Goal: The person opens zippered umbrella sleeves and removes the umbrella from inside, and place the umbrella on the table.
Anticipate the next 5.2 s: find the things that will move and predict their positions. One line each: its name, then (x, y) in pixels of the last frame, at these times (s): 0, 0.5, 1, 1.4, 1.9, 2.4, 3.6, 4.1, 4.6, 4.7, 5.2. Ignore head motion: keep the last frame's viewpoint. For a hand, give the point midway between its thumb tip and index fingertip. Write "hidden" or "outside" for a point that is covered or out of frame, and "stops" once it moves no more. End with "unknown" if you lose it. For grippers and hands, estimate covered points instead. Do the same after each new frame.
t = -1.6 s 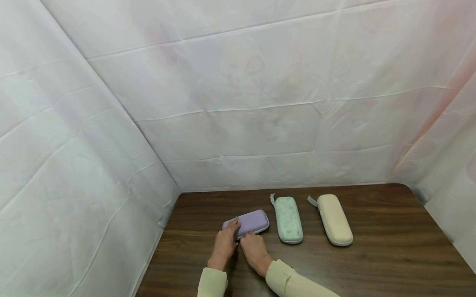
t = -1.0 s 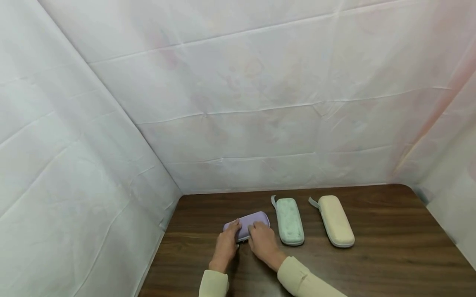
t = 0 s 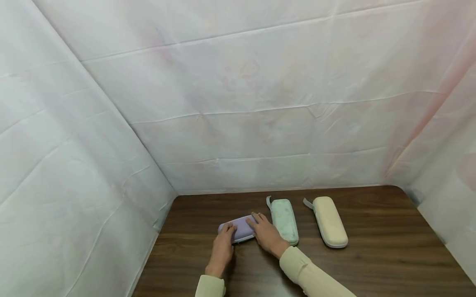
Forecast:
left hand: (231, 238) (233, 235) (231, 236) (231, 234) (232, 230) (233, 228) (237, 225) (238, 225) stops
right hand: (249, 228) (249, 228) (249, 229) (249, 230) (248, 232) (249, 234) (247, 240) (247, 240) stops

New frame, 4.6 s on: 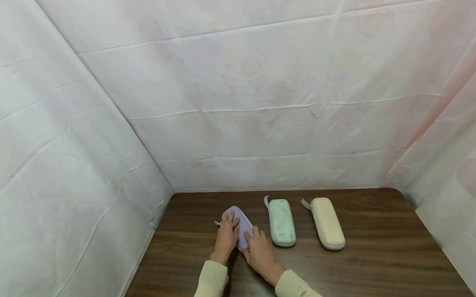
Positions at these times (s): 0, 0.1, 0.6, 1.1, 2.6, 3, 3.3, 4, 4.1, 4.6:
left hand: (237, 224) (237, 224) (238, 224) (239, 223) (241, 224) (241, 224) (241, 226) (244, 237) (243, 237) (237, 231)
right hand: (242, 242) (242, 242) (242, 243) (240, 243) (238, 244) (241, 246) (245, 246) (250, 240) stops

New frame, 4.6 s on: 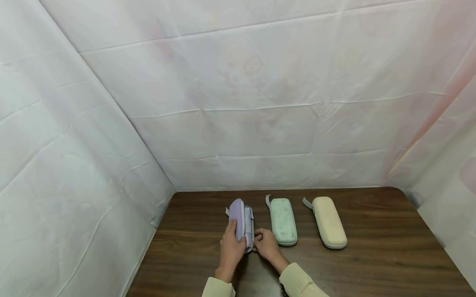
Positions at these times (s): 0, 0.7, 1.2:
left hand: (238, 230) (226, 231) (220, 232)

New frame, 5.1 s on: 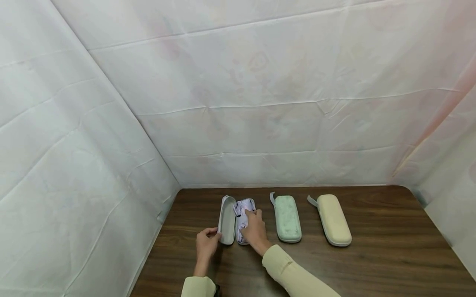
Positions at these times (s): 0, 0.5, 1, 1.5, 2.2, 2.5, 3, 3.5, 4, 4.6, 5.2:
lavender zippered umbrella case: (235, 220) (235, 219) (231, 219) (222, 217) (214, 215) stops
folded lavender umbrella: (245, 220) (244, 219) (246, 212) (250, 211) (251, 214) (246, 215) stops
left hand: (218, 234) (217, 233) (211, 233) (201, 231) (192, 228) (192, 226) (192, 224) (192, 222) (194, 221) (231, 217) (272, 227)
right hand: (244, 221) (247, 220) (248, 215) (253, 212) (252, 216) (245, 217) (244, 220) (244, 217) (243, 217) (254, 211) (276, 207)

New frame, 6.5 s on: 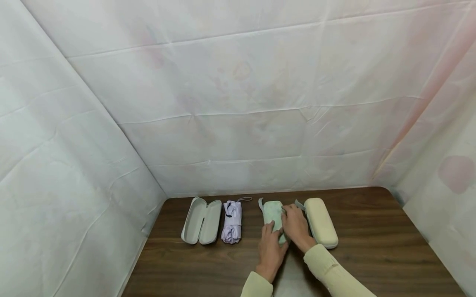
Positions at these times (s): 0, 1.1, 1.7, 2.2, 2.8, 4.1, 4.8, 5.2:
mint green zippered umbrella case: (275, 224) (275, 227) (275, 229) (276, 231) (276, 232) stops
left hand: (284, 238) (282, 245) (281, 248) (277, 248) stops
right hand: (281, 212) (283, 207) (284, 206) (285, 209) (285, 213) (283, 217) (285, 216) (291, 216)

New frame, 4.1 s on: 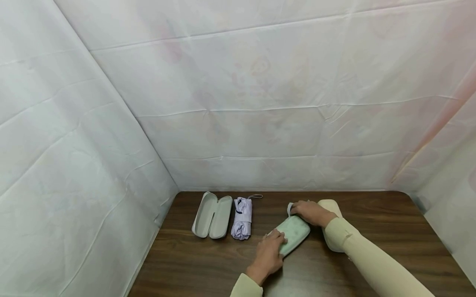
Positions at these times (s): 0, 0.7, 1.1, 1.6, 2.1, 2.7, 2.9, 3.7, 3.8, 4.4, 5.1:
right hand: (293, 216) (296, 216) (302, 216) (306, 219) (307, 220) (308, 224) (308, 225) (308, 228) (307, 229) (305, 233) (303, 236)

